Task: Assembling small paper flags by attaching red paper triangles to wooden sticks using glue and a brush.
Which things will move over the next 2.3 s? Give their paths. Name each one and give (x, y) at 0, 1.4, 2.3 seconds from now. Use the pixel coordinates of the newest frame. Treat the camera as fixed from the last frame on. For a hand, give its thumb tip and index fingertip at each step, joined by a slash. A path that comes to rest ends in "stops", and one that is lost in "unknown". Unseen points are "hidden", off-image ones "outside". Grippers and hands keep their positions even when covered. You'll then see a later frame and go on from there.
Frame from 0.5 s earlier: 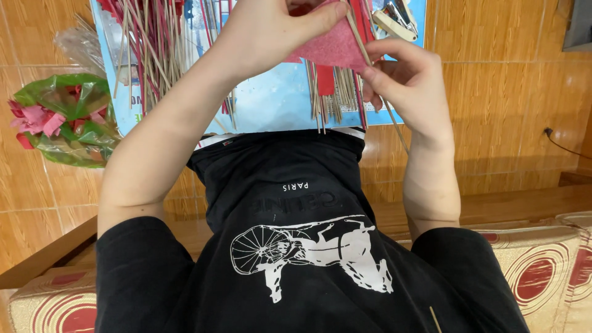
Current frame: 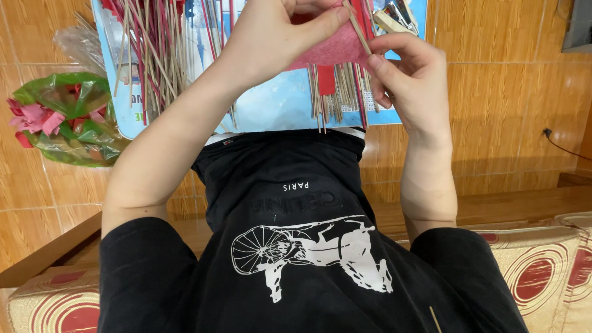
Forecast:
red paper triangle: (335, 46) (337, 63) (323, 76)
thin wooden stick: (377, 67) (374, 91) (392, 77)
left hand: (341, 18)/(346, 10) (345, 33)/(346, 31) (344, 60)/(349, 52)
right hand: (372, 59)/(370, 50) (370, 66)/(366, 49) (364, 68)/(361, 55)

